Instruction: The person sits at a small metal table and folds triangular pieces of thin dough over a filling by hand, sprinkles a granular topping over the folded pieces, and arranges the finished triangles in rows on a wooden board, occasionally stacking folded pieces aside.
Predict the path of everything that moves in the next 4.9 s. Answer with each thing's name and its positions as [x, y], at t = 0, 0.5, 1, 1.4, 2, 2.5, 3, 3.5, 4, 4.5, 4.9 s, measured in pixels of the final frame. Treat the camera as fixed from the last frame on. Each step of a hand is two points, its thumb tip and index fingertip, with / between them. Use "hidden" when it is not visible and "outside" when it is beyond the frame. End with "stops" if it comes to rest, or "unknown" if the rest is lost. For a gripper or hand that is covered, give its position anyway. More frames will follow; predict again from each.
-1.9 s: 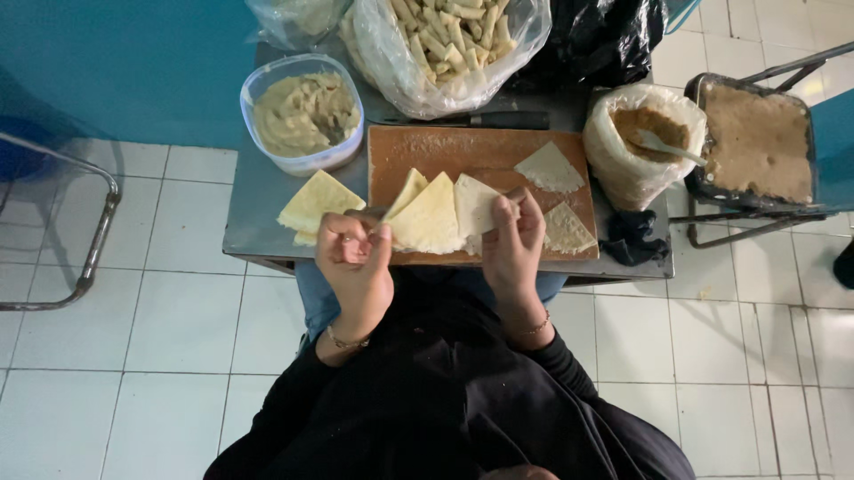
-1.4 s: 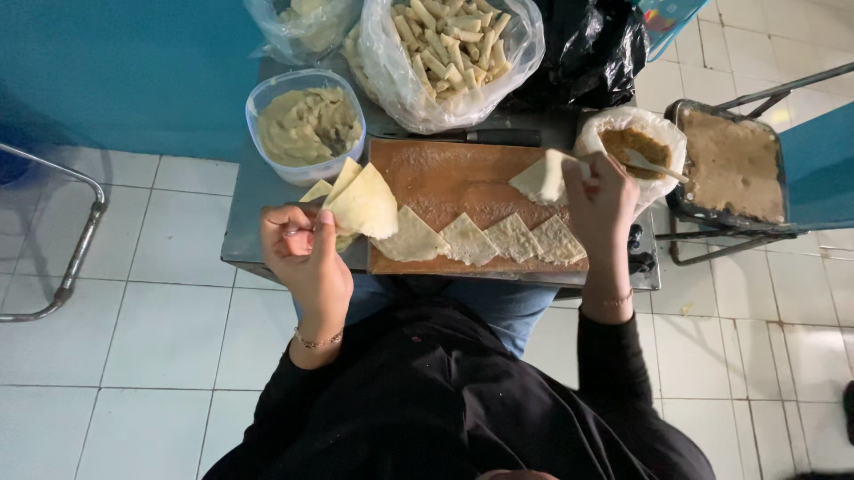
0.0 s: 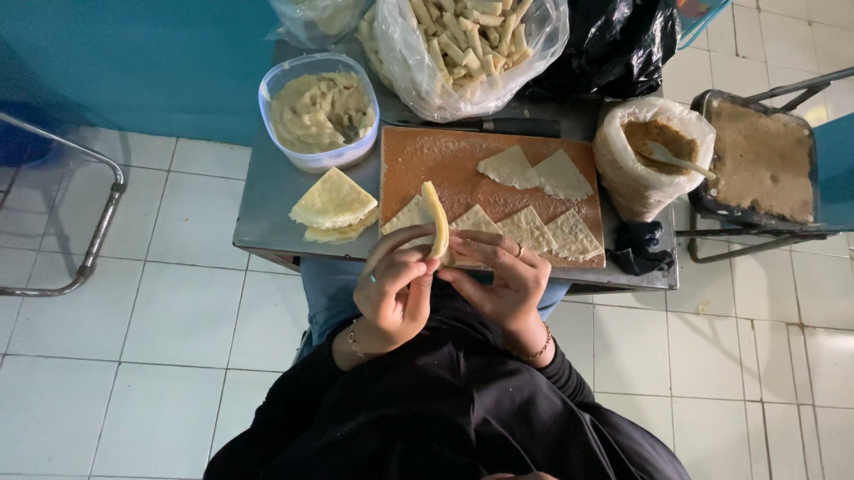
small bunch of triangular dough sheets: [438, 220] [438, 218] [431, 228] [353, 191] [336, 199] stops
triangular dough sheet: hidden hidden [454, 242] [491, 218] [473, 220] [466, 241] [472, 244] [472, 242] [463, 225] [456, 227] [449, 218]
triangular dough sheet: hidden hidden hidden [488, 221] [470, 220] [463, 241] [469, 243] [469, 241] [460, 225] [442, 222] [437, 212]
left hand: [437, 257]/[422, 260] [432, 247]/[412, 231] [435, 240]/[406, 214] [330, 200]/[305, 189] [433, 230]/[433, 208] [449, 260]/[445, 246] [450, 263]/[447, 256] [449, 260]/[447, 257] [455, 253]/[447, 245] [437, 235]/[434, 231] [451, 243]/[439, 241]
right hand: [445, 264]/[459, 240] [459, 241]/[457, 234] [468, 231]/[464, 227] [527, 203]/[518, 195] [491, 221]/[491, 218] [469, 262]/[468, 246] [464, 268]/[467, 258] [462, 267]/[466, 258] [462, 256]/[464, 248] [483, 226]/[475, 223] [454, 239]/[461, 230]

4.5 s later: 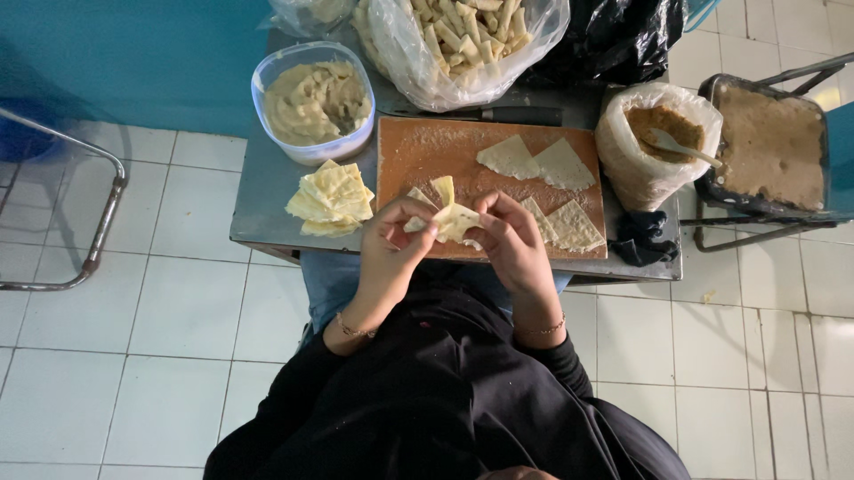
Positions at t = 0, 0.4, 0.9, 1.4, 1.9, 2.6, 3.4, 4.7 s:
triangular dough sheet: [456, 219] [449, 210] [459, 223] [474, 223] [500, 192] [460, 170] [454, 159] [454, 159]
triangular dough sheet: [442, 213] [437, 203] [438, 225] [413, 212] [366, 208] [371, 200] [335, 192] [335, 192]
left hand: [437, 227]/[433, 223] [451, 235]/[439, 233] [417, 224]/[410, 226] [384, 203]/[373, 209] [351, 193]/[343, 198] [366, 193]/[358, 197] [308, 171]/[289, 165] [450, 200]/[455, 175]
right hand: [483, 217]/[475, 214] [454, 231]/[461, 222] [479, 224]/[490, 226] [501, 211]/[520, 199] [518, 177]/[525, 157] [448, 148]/[450, 123] [380, 113]/[364, 95] [474, 174]/[471, 138]

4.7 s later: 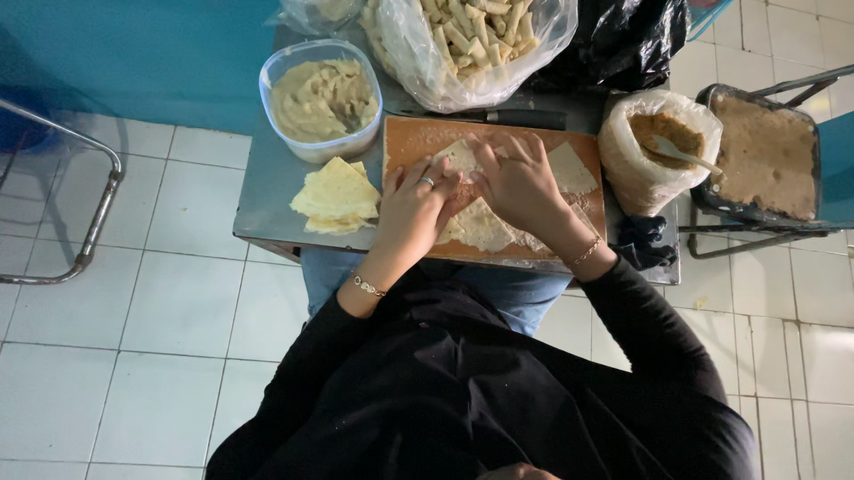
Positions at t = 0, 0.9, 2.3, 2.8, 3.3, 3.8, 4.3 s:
right hand: [476, 176]/[473, 140] [466, 188]/[470, 139] [491, 179]/[484, 140] [499, 185]/[497, 147] [484, 194]/[490, 159] [489, 197]/[487, 157] [370, 130]/[376, 110]

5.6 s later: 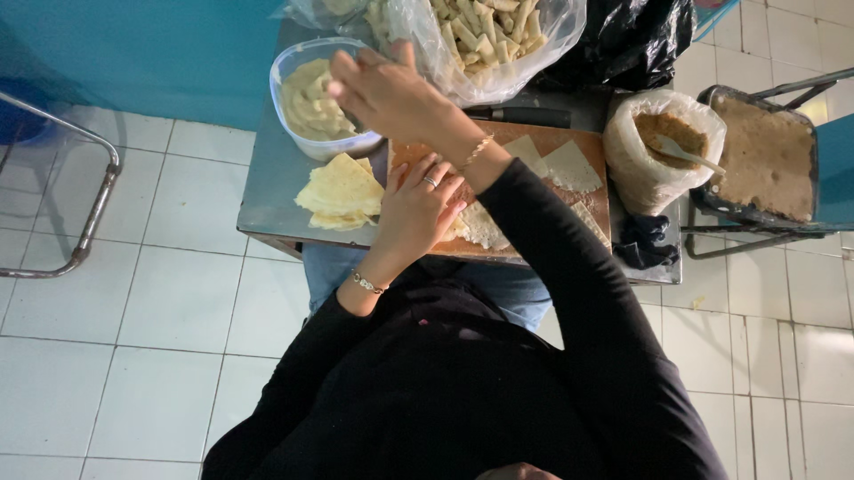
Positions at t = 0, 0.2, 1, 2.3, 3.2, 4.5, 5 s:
left hand: [465, 203]/[461, 172] [465, 205]/[464, 169] [484, 200]/[477, 170] [497, 196]/[500, 175] [501, 202]/[497, 186] [520, 198]/[511, 161] [550, 259]/[557, 243]
right hand: [309, 82]/[321, 62] [401, 60]/[388, 54] [538, 151]/[543, 133] [519, 192]/[530, 146] [568, 182]/[577, 141] [624, 199]/[630, 188] [572, 254]/[584, 223]

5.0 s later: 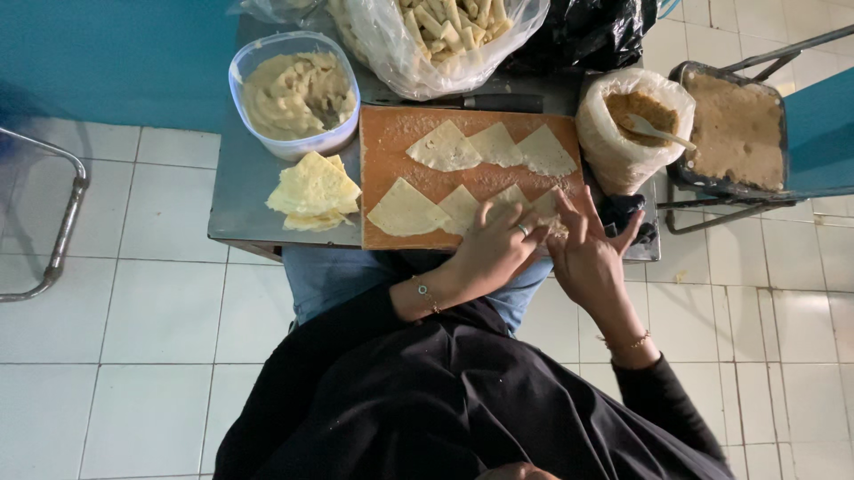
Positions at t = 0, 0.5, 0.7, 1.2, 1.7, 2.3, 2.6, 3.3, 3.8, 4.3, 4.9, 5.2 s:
left hand: [534, 244]/[539, 228] [529, 248]/[542, 225] [529, 247]/[543, 225] [533, 250]/[542, 224] [532, 250]/[543, 226] [534, 246]/[545, 223] [535, 247]/[546, 223] [531, 250]/[546, 222] [530, 253]/[544, 221] [527, 246]/[543, 226] [527, 252]/[529, 240] [523, 255]/[525, 245]
right hand: [554, 237]/[565, 206] [545, 244]/[556, 202] [545, 238]/[555, 192] [565, 233]/[567, 197] [563, 228]/[571, 193] [551, 237]/[577, 203] [556, 238]/[554, 203] [557, 242]/[565, 209] [538, 250]/[555, 210] [505, 183]/[493, 157] [269, 97]/[278, 73] [266, 97]/[275, 69]

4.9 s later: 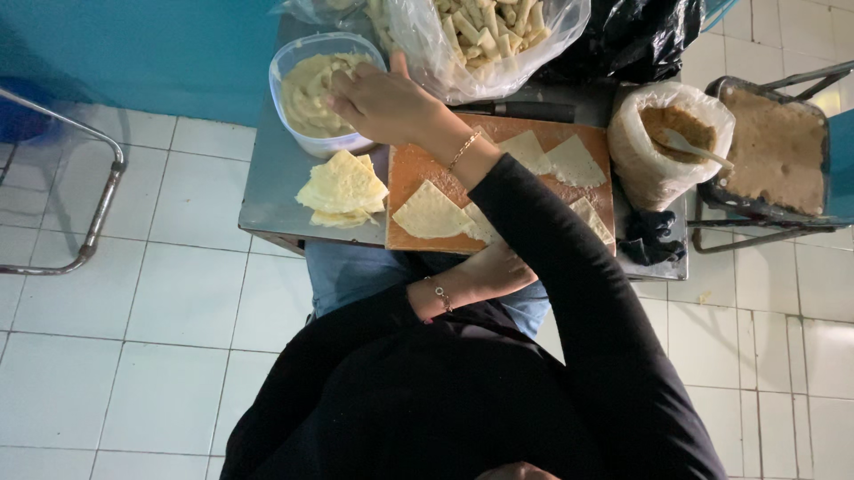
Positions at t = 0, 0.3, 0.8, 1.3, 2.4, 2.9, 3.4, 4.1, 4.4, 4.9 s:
left hand: [547, 262]/[550, 251] [543, 265]/[545, 255] [543, 264]/[555, 237] [530, 281]/[540, 241] [519, 255]/[521, 231] [520, 251]/[521, 229] [514, 258]/[523, 230] [512, 268]/[518, 233] [475, 260]/[473, 239] [469, 257]/[472, 232]
right hand: [303, 95]/[313, 71] [300, 94]/[310, 67] [423, 67]/[416, 47] [588, 204]/[590, 189] [528, 248]/[535, 209] [529, 245]/[548, 204] [512, 255]/[532, 232] [537, 221]/[547, 191] [494, 241]/[493, 203] [506, 238]/[498, 204]

